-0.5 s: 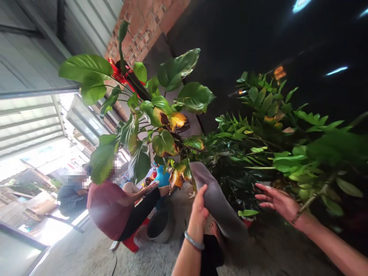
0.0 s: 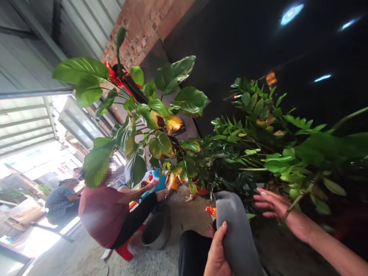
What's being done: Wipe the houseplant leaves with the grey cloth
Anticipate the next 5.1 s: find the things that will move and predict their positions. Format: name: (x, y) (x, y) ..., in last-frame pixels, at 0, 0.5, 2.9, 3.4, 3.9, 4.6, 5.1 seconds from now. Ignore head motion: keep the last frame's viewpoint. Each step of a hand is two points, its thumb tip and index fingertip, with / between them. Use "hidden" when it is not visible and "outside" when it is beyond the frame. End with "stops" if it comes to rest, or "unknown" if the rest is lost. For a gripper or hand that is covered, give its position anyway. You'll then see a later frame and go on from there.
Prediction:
grey cloth: (237, 234) (246, 225) (211, 217) (213, 215) (219, 215) (235, 228) (236, 221)
left hand: (225, 220)/(233, 224) (225, 210)/(239, 211) unknown
right hand: (260, 195)/(254, 193) (245, 224)/(239, 214) (202, 199)/(203, 200) (205, 197)/(206, 198) (214, 204)/(214, 205) (234, 211)/(235, 215) (233, 199)/(235, 203)

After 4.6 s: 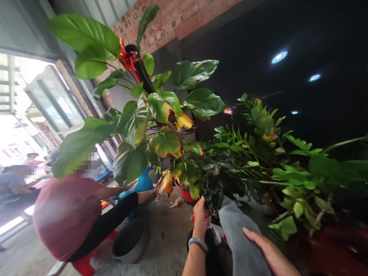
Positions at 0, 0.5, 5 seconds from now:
grey cloth: (243, 242) (244, 234) (198, 219)
right hand: (243, 222)/(242, 227) (242, 209)/(242, 214) (192, 193)/(194, 192)

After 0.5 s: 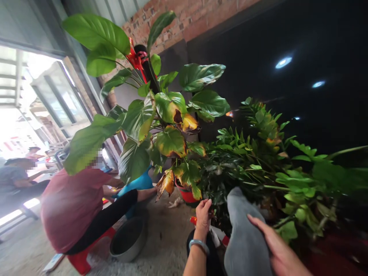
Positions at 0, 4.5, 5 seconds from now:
grey cloth: (246, 236) (200, 219) (224, 237)
right hand: (244, 212)/(245, 216) (195, 193)/(197, 192) (222, 228)/(223, 226)

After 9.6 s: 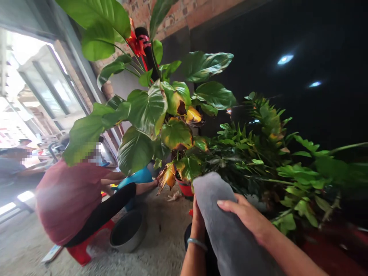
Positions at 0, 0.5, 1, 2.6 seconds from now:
grey cloth: (229, 228) (243, 234) (255, 222) (250, 222)
right hand: (217, 203)/(218, 199) (235, 211)/(235, 212) (250, 193)/(249, 197) (250, 194)/(248, 195)

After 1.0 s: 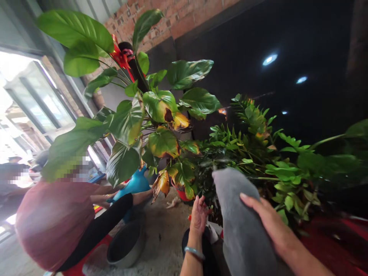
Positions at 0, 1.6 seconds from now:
left hand: (198, 195)/(204, 197) (208, 198)/(206, 205)

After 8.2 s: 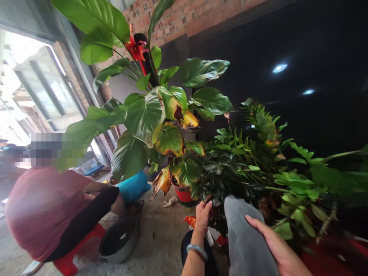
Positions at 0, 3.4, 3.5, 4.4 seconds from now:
grey cloth: (247, 239) (218, 226) (213, 215) (245, 241)
right hand: (243, 210)/(239, 214) (214, 203)/(215, 205) (210, 193)/(212, 197) (251, 252)/(246, 242)

